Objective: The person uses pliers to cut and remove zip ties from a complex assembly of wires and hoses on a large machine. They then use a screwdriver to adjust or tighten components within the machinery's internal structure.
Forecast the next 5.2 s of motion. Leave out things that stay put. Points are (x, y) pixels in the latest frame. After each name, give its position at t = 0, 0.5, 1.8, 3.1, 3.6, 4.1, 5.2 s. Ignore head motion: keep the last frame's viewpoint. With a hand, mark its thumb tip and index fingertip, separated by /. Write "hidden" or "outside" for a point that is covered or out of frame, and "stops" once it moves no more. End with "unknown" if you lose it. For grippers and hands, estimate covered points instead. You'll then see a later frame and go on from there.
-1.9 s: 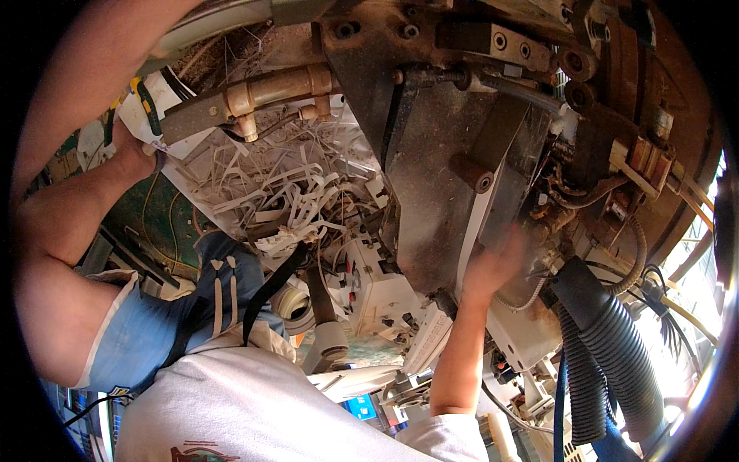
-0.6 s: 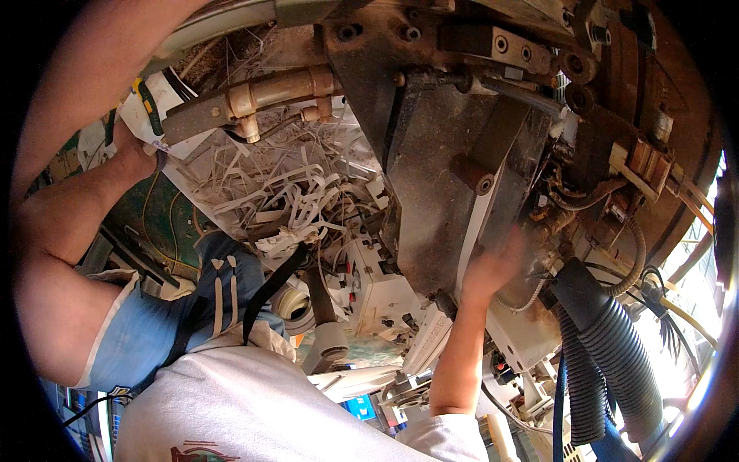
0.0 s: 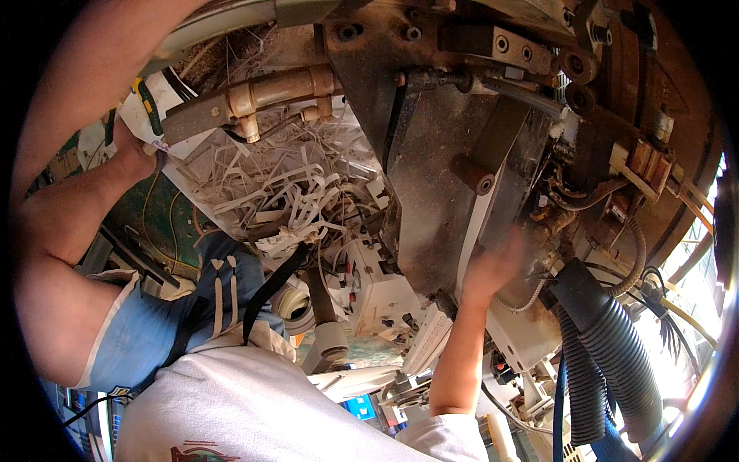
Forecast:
red-handled screwdriver: hidden hidden (504, 219) (340, 307) (305, 302) (307, 287) (307, 277)
bunch of white scrap strips: (289, 237) (289, 237) (289, 237) (289, 237) (287, 239) (284, 241) (302, 212)
left hand: (145, 107)/(155, 105) (155, 127)/(150, 116) unknown
right hand: (503, 228)/(493, 228) (502, 228)/(492, 228) (497, 223)/(490, 218) (332, 319)/(330, 312) (295, 314)/(298, 307) (298, 304)/(305, 293) (300, 295)/(305, 284)

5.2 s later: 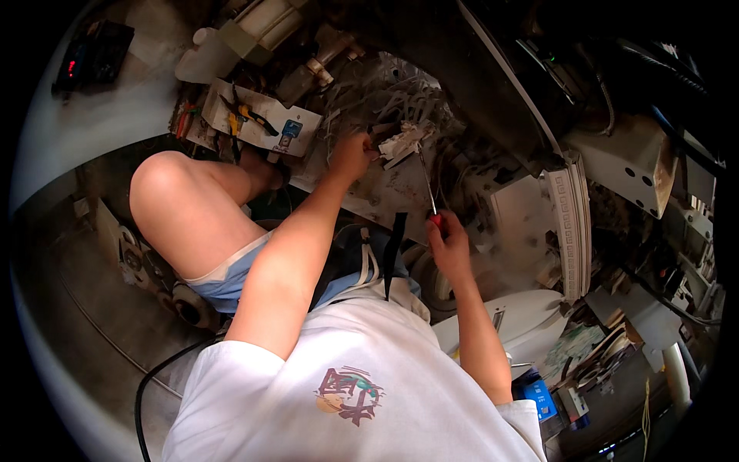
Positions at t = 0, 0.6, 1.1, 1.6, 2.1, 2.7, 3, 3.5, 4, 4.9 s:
red-handled screwdriver: (433, 207) (414, 183) (427, 183) (443, 186) (437, 189) (440, 196) (431, 198) (429, 194) (424, 165) (422, 149)
left hand: (376, 154)/(368, 147) (378, 160)/(374, 155) (389, 156)/(379, 150) (393, 153)/(379, 150) (390, 148)/(381, 149) (384, 140)/(380, 148) (383, 136)/(375, 144) (392, 147)/(394, 160) (400, 156)/(395, 155) (387, 148)/(379, 151)
right hand: (431, 223)/(435, 216) (412, 198)/(418, 188) (425, 196)/(434, 183) (438, 197)/(445, 190) (434, 201)/(440, 196) (436, 209)/(438, 204) (428, 210)/(433, 202) (427, 209)/(431, 202) (427, 182)/(436, 168) (428, 157)/(432, 150)

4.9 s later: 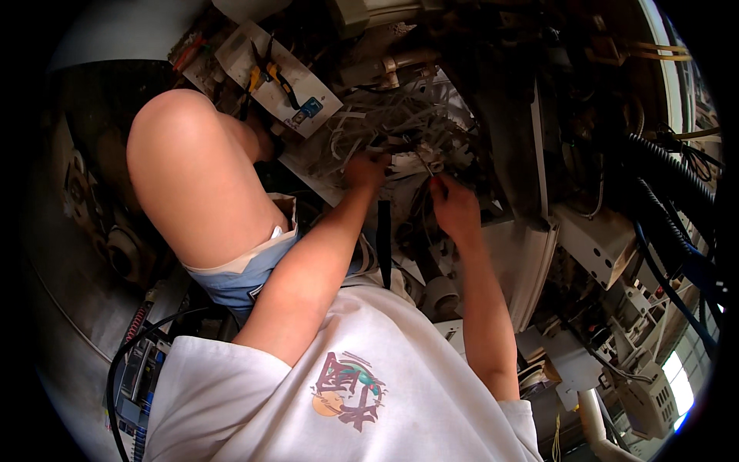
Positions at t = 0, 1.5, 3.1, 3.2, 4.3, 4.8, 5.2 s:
red-handled screwdriver: (431, 174) (431, 185) (437, 170) (437, 171) (508, 269) (499, 291) (565, 299)
left hand: (388, 156)/(377, 155) (390, 158)/(382, 155) (390, 157)/(386, 157) (390, 156)/(386, 157) (487, 236)/(481, 221) (469, 257)/(448, 246) (400, 146)/(388, 150)
right hand: (435, 184)/(438, 177) (449, 196)/(450, 197) (460, 179)/(456, 175) (463, 178)/(459, 175) (524, 304)/(534, 285) (516, 324)/(531, 308) (569, 327)/(568, 314)

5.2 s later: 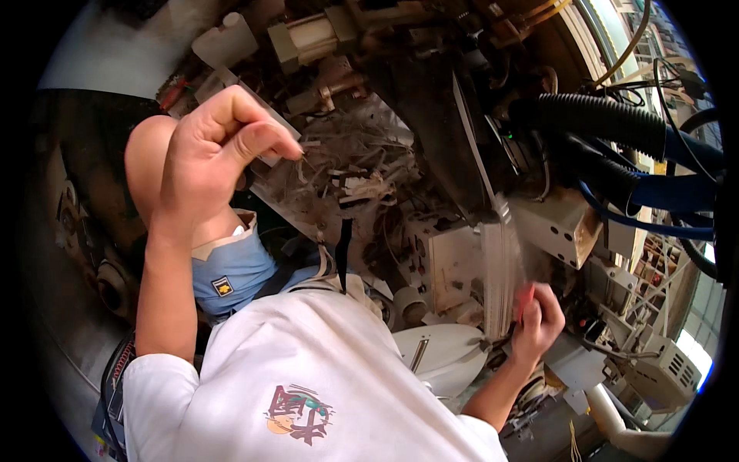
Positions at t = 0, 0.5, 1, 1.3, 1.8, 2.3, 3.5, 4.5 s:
red-handled screwdriver: (520, 271) (484, 247) (479, 255) (481, 247) (508, 262) (497, 157) (504, 134) hidden
left hand: (284, 125)/(283, 133) (423, 202)/(433, 158) (411, 194)/(418, 181) (411, 158)/(414, 150) (376, 196)/(378, 187) (323, 21)/outside (235, 128)/(239, 127) (224, 141)/(237, 138)
right hand: (530, 298)/(528, 287) (498, 281)/(495, 270) (494, 295)/(509, 281) (503, 290)/(510, 280) (512, 251)/(505, 240) (492, 158)/(496, 161) (499, 135)/(494, 144) (493, 143)/(496, 148)

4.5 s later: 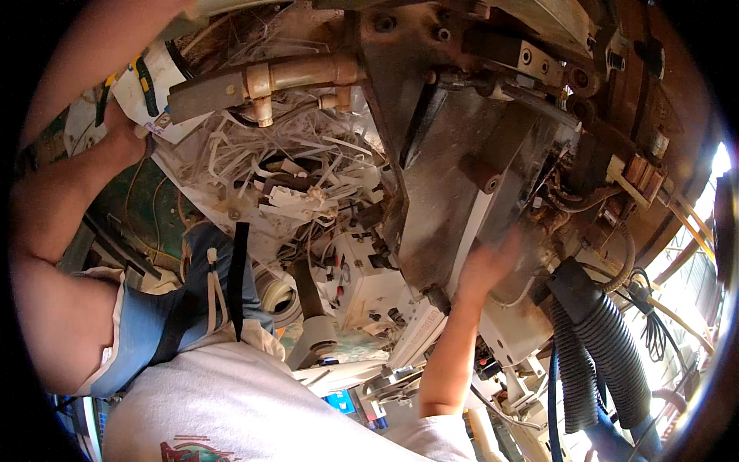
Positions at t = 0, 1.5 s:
left hand: (133, 82)/(152, 77) (129, 97)/(145, 91)
right hand: (494, 226)/(492, 229) (485, 240)/(502, 223)

